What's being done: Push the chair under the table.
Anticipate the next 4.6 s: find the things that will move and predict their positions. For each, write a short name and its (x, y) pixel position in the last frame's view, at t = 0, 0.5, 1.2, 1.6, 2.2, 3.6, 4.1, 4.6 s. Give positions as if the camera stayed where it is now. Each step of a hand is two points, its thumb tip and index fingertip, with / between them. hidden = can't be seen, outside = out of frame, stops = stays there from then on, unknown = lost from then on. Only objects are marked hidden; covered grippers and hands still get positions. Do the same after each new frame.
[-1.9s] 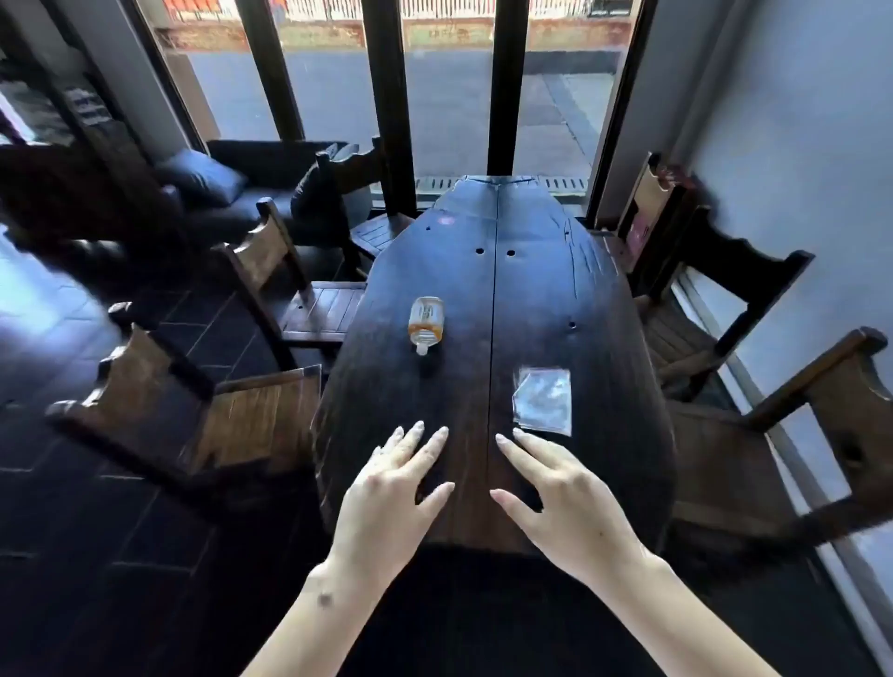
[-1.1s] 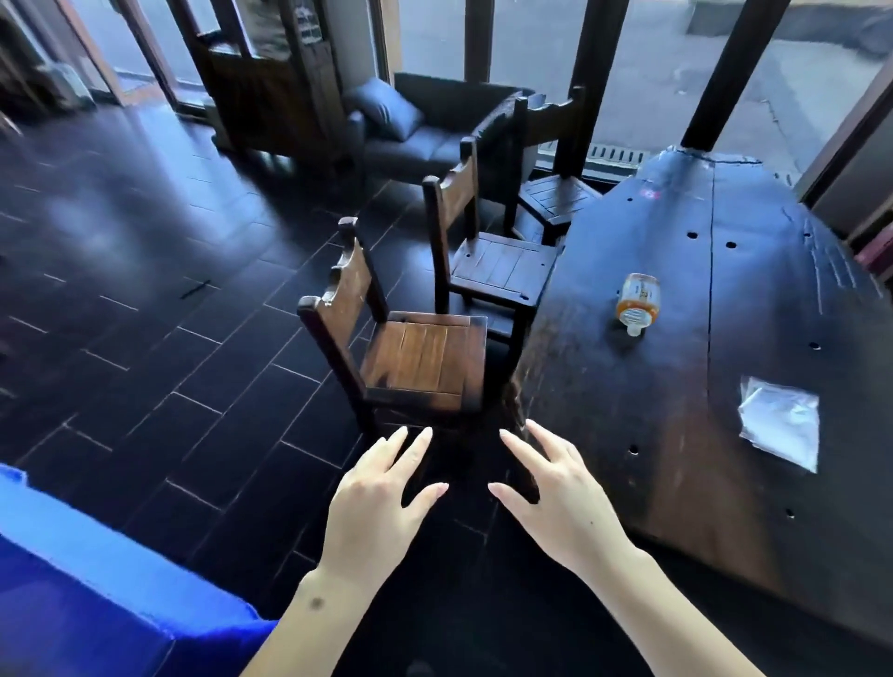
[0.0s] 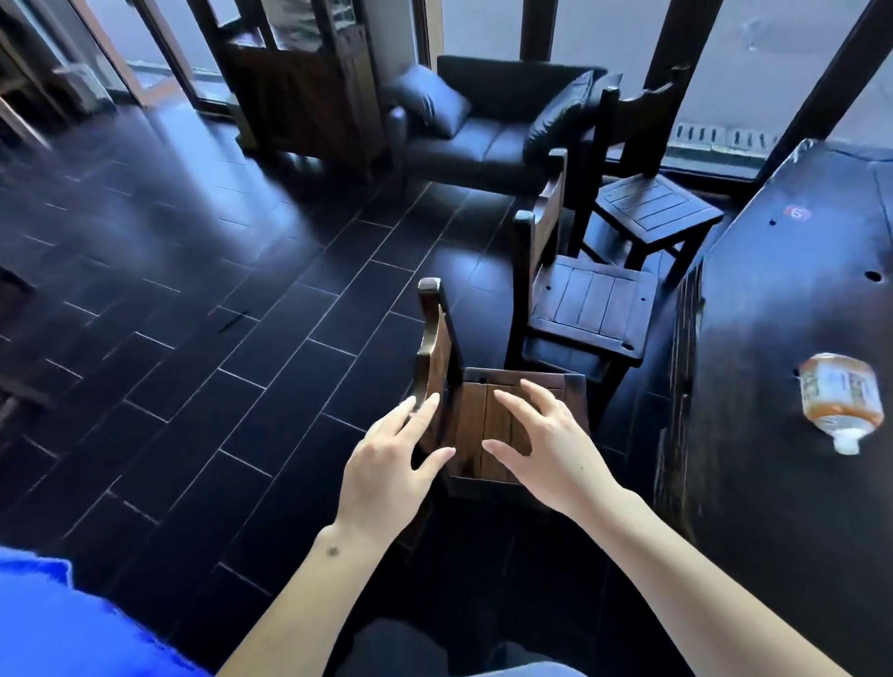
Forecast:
left hand: (450, 450)/(430, 394) (351, 341)/(353, 302) (351, 308)/(372, 279) (386, 291)/(416, 271) (399, 286)/(427, 280) (423, 344)/(440, 350) (430, 336)/(442, 349) (441, 330)/(450, 344)
right hand: (488, 440)/(496, 387) (393, 352)/(422, 320) (378, 320)/(422, 311) (408, 313)/(448, 308) (381, 315)/(417, 323) (417, 356)/(440, 363) (420, 370)/(441, 371) (431, 361)/(449, 362)

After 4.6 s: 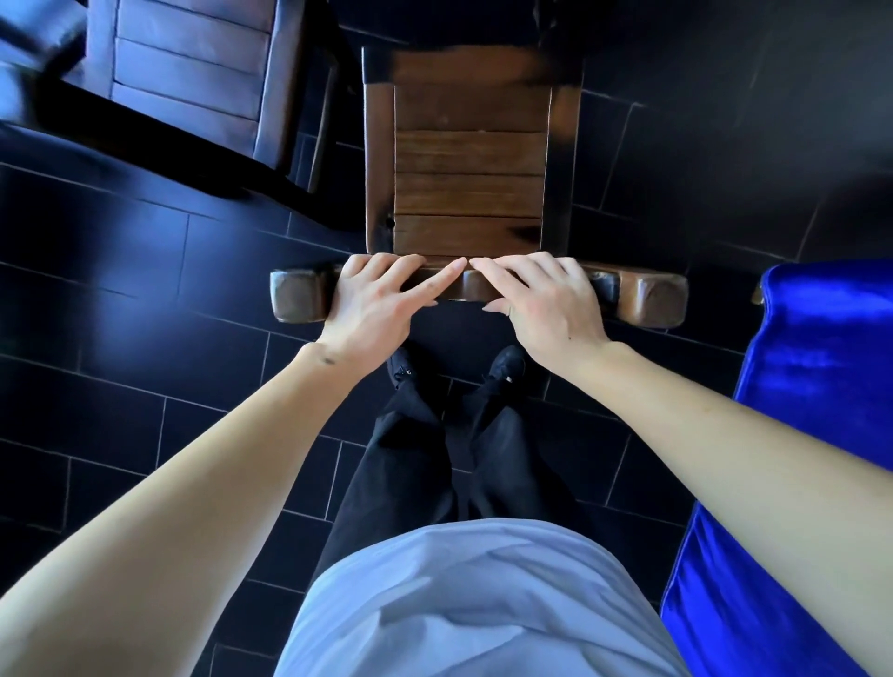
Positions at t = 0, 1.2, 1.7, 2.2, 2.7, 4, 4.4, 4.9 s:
wooden chair: (469, 202) (450, 86) (454, 48) (456, 34) (462, 21) (449, 33) (445, 22) (444, 30)
left hand: (415, 283)/(451, 255) (379, 122)/(415, 92) (378, 74)/(419, 36) (380, 58)/(420, 12) (373, 36)/outside (368, 48)/(405, 14) (352, 18)/outside (348, 21)/outside
right hand: (491, 290)/(486, 253) (450, 150)/(450, 105) (455, 104)/(455, 54) (459, 86)/(456, 30) (465, 67)/(457, 2) (445, 76)/(436, 21) (434, 57)/outside (444, 63)/(428, 1)

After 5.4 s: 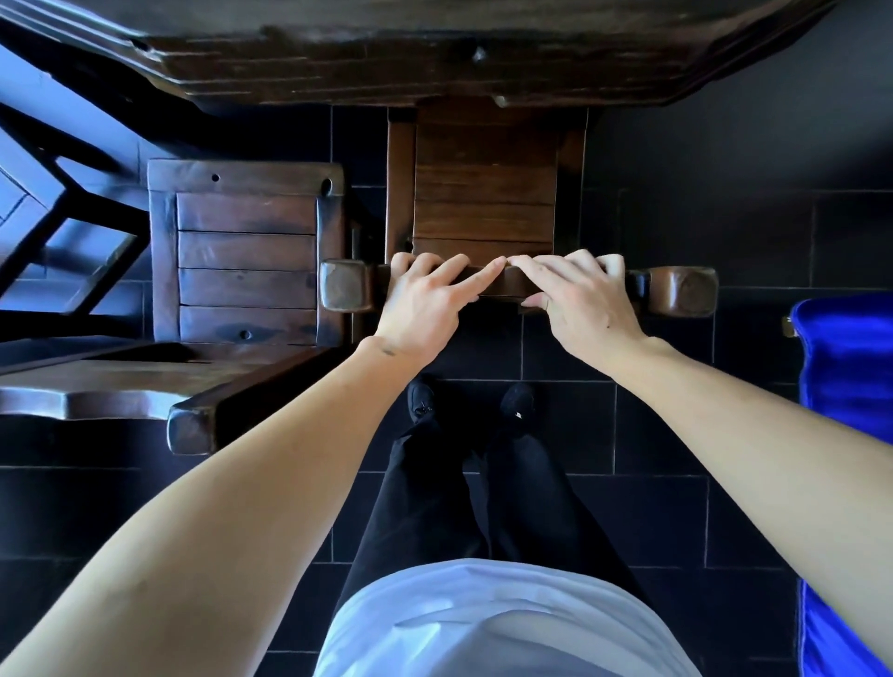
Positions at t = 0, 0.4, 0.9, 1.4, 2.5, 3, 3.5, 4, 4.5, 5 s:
wooden chair: (486, 214) (488, 212) (492, 233) stops
left hand: (444, 285)/(491, 256) (455, 287)/(493, 256) (437, 423)/(426, 367) (176, 640)/(163, 590) outside outside outside (11, 410)/(21, 356) (43, 414)/(58, 381) (32, 412)/(62, 378)
right hand: (535, 289)/(523, 253) (537, 294)/(520, 256) (518, 387)/(529, 327) (264, 640)/(274, 571) outside outside (27, 410)/(64, 362) (58, 406)/(82, 359) (102, 416)/(100, 372) (117, 408)/(102, 371)

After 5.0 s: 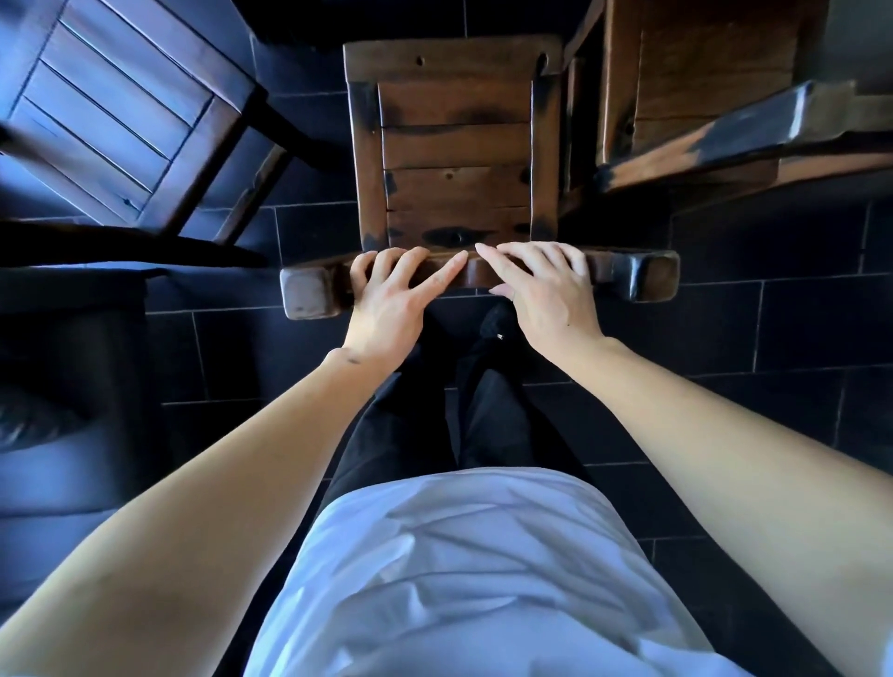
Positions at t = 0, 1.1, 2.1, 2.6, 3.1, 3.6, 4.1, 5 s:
wooden chair: (458, 195) (457, 194) (451, 128) (451, 106) (451, 104) (450, 94) (450, 98) (451, 80)
left hand: (402, 295)/(452, 251) (426, 276)/(443, 250) (408, 165)/(431, 133) (407, 123)/(429, 87) (410, 120)/(430, 86) (407, 123)/(429, 90) (411, 120)/(431, 87) (469, 107)/(448, 37)
right hand: (500, 281)/(489, 242) (507, 276)/(489, 243) (495, 163)/(479, 126) (496, 116)/(478, 81) (495, 112)/(475, 82) (488, 122)/(475, 86) (492, 119)/(475, 82) (505, 114)/(531, 42)

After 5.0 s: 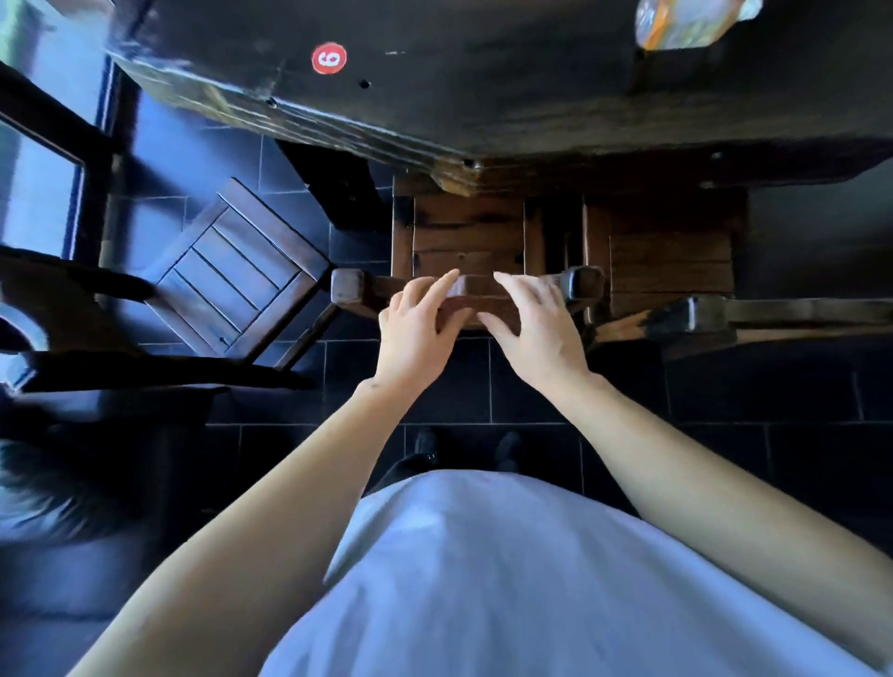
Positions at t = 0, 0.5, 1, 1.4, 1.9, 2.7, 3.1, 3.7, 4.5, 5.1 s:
left hand: (464, 312)/(453, 275) (428, 393)/(415, 353) (221, 464)/(203, 420) (25, 534)/(10, 495) outside (27, 268)/(50, 240) (19, 270)/(46, 244) outside/(15, 254) outside/(0, 265) outside/(21, 288)
right hand: (485, 316)/(502, 278) (457, 392)/(466, 344) (245, 460)/(254, 406) (68, 511)/(77, 457) outside (18, 286)/(61, 261) (25, 291)/(70, 270) outside/(24, 262) outside/(11, 286) (0, 321)/(36, 306)

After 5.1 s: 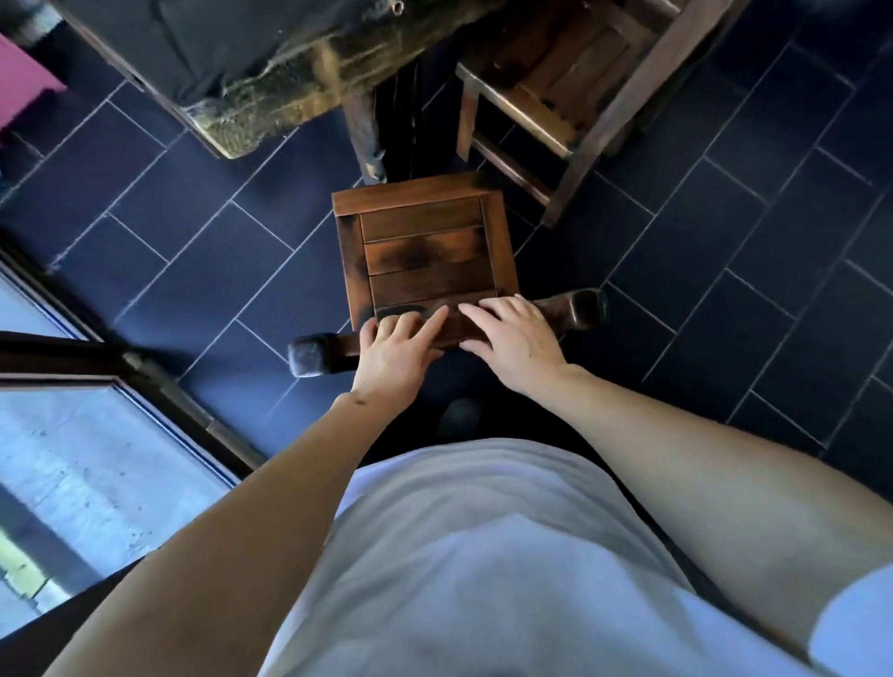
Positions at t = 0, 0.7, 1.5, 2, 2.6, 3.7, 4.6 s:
wooden chair: (433, 279) (430, 276) (434, 270) (436, 252) (449, 224) (471, 217) (477, 220)
left hand: (434, 352)/(435, 310) (431, 332)/(442, 305) (439, 324)/(452, 294) (442, 285)/(453, 258) (488, 236)/(490, 217) (545, 210)/(538, 194) (573, 214)/(568, 191)
right hand: (465, 343)/(468, 307) (462, 334)/(463, 308) (476, 323)/(471, 300) (481, 283)/(475, 261) (523, 236)/(511, 218) (570, 202)/(553, 187) (599, 197)/(580, 187)

